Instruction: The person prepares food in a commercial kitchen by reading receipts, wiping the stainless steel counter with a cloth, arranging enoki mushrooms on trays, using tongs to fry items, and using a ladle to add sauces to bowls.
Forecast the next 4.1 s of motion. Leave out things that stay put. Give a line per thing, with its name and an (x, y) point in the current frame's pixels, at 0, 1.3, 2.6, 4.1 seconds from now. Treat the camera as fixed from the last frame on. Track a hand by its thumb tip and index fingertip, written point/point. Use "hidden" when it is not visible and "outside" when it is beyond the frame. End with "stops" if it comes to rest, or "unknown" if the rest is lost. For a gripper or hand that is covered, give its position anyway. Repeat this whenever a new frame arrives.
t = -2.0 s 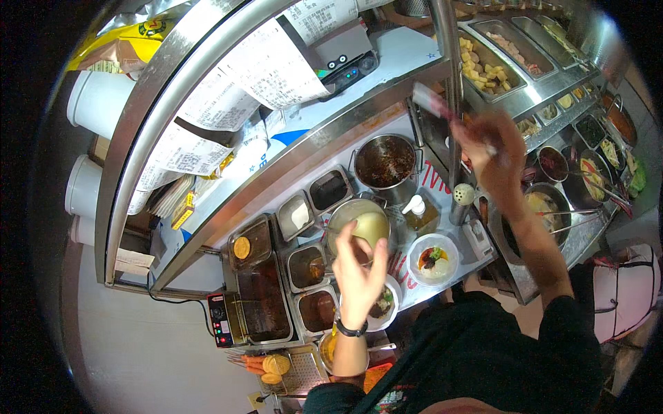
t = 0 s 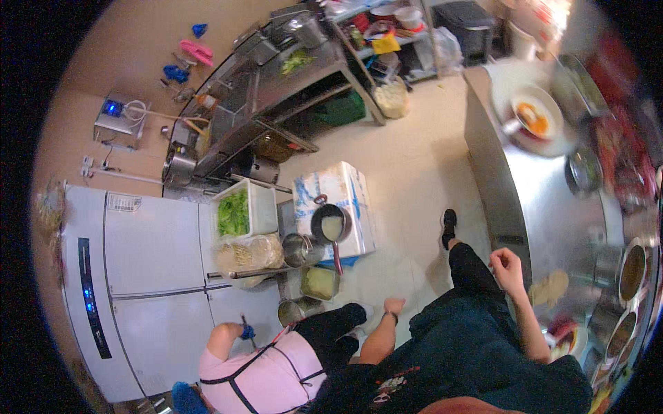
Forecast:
beige wiping cloth: (549, 288) (549, 288) (549, 288) (584, 294)
left hand: (398, 299)/(395, 301) (424, 42)/(425, 46) (458, 46)/(451, 56) (577, 301)/(584, 298)
right hand: (491, 256)/(492, 259) (423, 50)/(427, 53) (433, 85)/(437, 87) (504, 408)/(504, 403)

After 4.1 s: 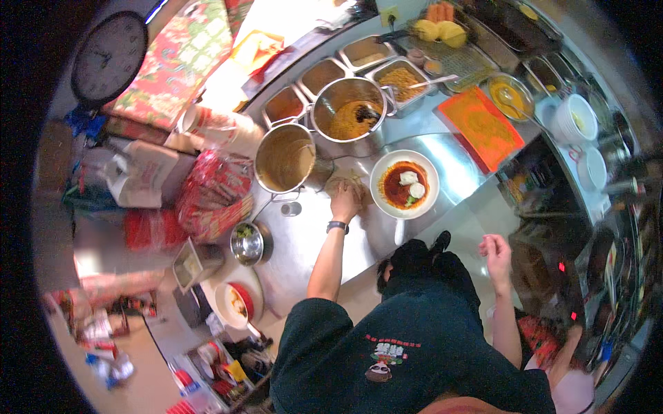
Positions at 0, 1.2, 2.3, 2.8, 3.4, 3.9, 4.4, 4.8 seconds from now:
red tray of enoki mushrooms: hidden (259, 53) (481, 135) (457, 154) (435, 159) stops
pair of skewered sausages: hidden (271, 47) (489, 129) (469, 149) (448, 156) (447, 157) (535, 82) (519, 23)
left hand: (355, 192)/(348, 181) (241, 77)/(246, 73) (470, 212)/(457, 199) (459, 209)/(451, 200) (440, 212)/(435, 208) (443, 195)/(438, 195) (445, 192)/(441, 193) (447, 195)/(444, 199)
right hand: (488, 238)/(484, 239) (492, 263)/(492, 270) (551, 170)/(534, 168) (502, 172)/(498, 170) (473, 180)/(473, 172) (462, 181)/(468, 183) (555, 118)/(556, 122) (544, 39)/(547, 41)

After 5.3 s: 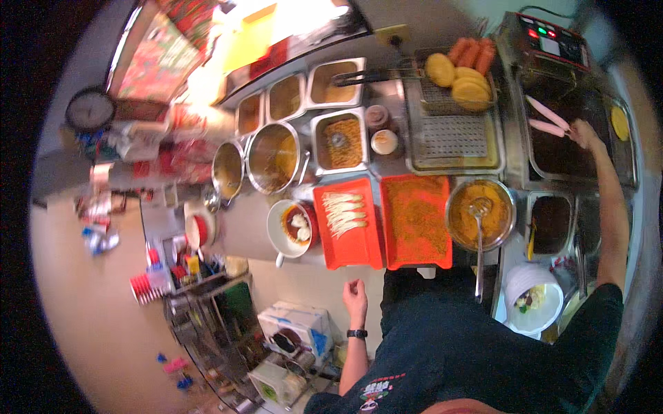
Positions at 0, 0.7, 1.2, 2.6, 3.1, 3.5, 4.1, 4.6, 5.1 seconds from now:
empty red tray: (249, 41) (252, 47) (262, 41) (245, 221) (240, 229) stops
metal tongs: hidden hidden hidden hidden (578, 273) (584, 260) (629, 178) (632, 159) (590, 157)
round yellow bun slice: (620, 122) (620, 122) (620, 122) (620, 122) (620, 122) (620, 122) (620, 122) (625, 115) (568, 118)
left hand: (360, 279)/(358, 279) (241, 76)/(245, 82) (250, 74)/(247, 73) (234, 257)/(235, 256) (282, 241)/(280, 240) (376, 251)/(374, 248) (390, 263)/(388, 262) (385, 266)/(383, 266) (388, 262)/(387, 262)
right hand: (572, 129)/(578, 130) (501, 313)/(503, 308) (408, 299)/(407, 300) (397, 281)/(399, 281) (574, 287)/(586, 287) (583, 293)/(588, 295) (633, 203)/(626, 209) (632, 186)/(627, 190) (603, 186)/(598, 197)

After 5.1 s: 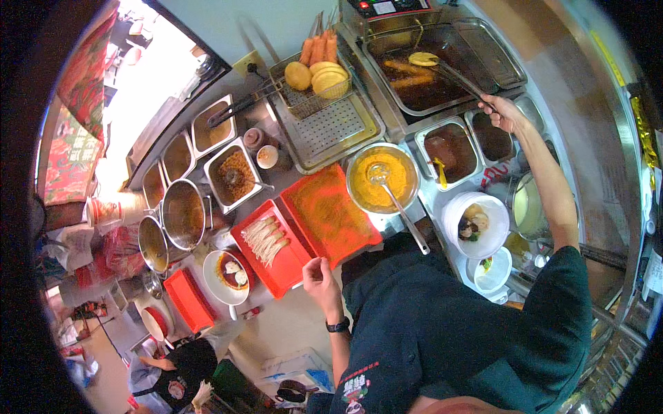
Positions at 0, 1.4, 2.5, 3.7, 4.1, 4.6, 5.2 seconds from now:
metal tongs: (459, 79) (319, 78) (481, 90) (457, 83) (448, 72) (493, 108) (526, 188)
round yellow bun slice: (423, 59) hidden (460, 82) stops
round yellow bun slice: (297, 76) (300, 73) (433, 90) stops
left hand: (323, 260)/(322, 261) (333, 279)/(332, 278) (338, 261)/(336, 260) (308, 261)/(302, 259) (326, 270)/(322, 268) (365, 271)/(363, 274) (357, 279)/(352, 289)
right hand: (484, 94)/(484, 104) (350, 80)/(363, 74) (509, 98)/(516, 101) (495, 100)/(500, 93) (464, 71)/(465, 61) (518, 118)/(519, 109) (541, 203)/(548, 199)

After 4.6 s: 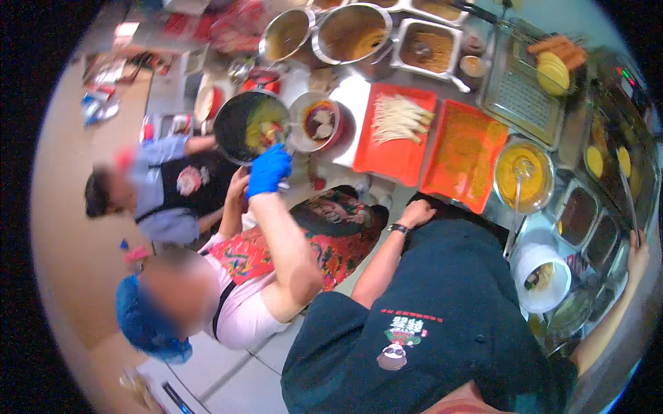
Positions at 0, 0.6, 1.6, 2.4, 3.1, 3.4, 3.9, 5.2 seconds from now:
metal tongs: (629, 202) (602, 282) (596, 310) hidden hidden hidden hidden (552, 206)
white paper receipt: hidden hidden hidden (499, 214) (266, 126) (257, 111) (278, 84) (299, 71)
left hand: (433, 210)/(427, 211) (417, 211)/(403, 215) (514, 276)/(497, 258) (495, 192)/(511, 167) (274, 133)/(271, 131) (265, 113)/(265, 113) (281, 88)/(278, 86) (398, 142)/(395, 141)
right hand: (634, 232)/(638, 228) (595, 309)/(599, 313) unknown

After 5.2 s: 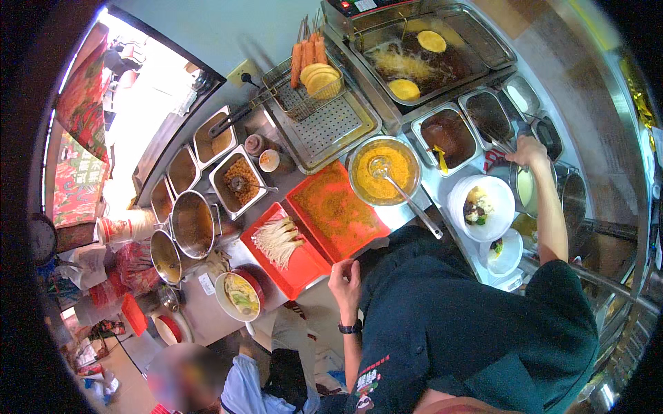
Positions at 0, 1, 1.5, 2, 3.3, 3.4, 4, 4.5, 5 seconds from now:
metal tongs: (499, 141) (440, 80) (444, 76) (433, 79) (460, 51) (457, 52) (458, 63) (444, 62) (436, 61)
round yellow bun slice: (432, 41) (432, 41) (432, 41) (432, 41) (431, 41) (428, 41) (424, 52) (419, 54) (419, 54)
round yellow bun slice: (404, 89) (405, 89) (392, 80) (387, 78) (403, 87) stops
left hand: (355, 262)/(351, 263) (334, 264)/(333, 262) (334, 269)/(334, 269) (334, 270)/(333, 270) (341, 261)/(339, 261) (341, 262)/(339, 261) (342, 255)/(341, 255) (338, 262)/(337, 262) (339, 263)/(338, 263)
right hand: (507, 158)/(521, 144) (465, 80)/(477, 74) (466, 78)/(477, 89) (457, 82)/(463, 96) (481, 69)/(481, 63) (478, 69)/(482, 65) (479, 78)/(489, 76) (464, 68)/(465, 61) (459, 65)/(459, 56)

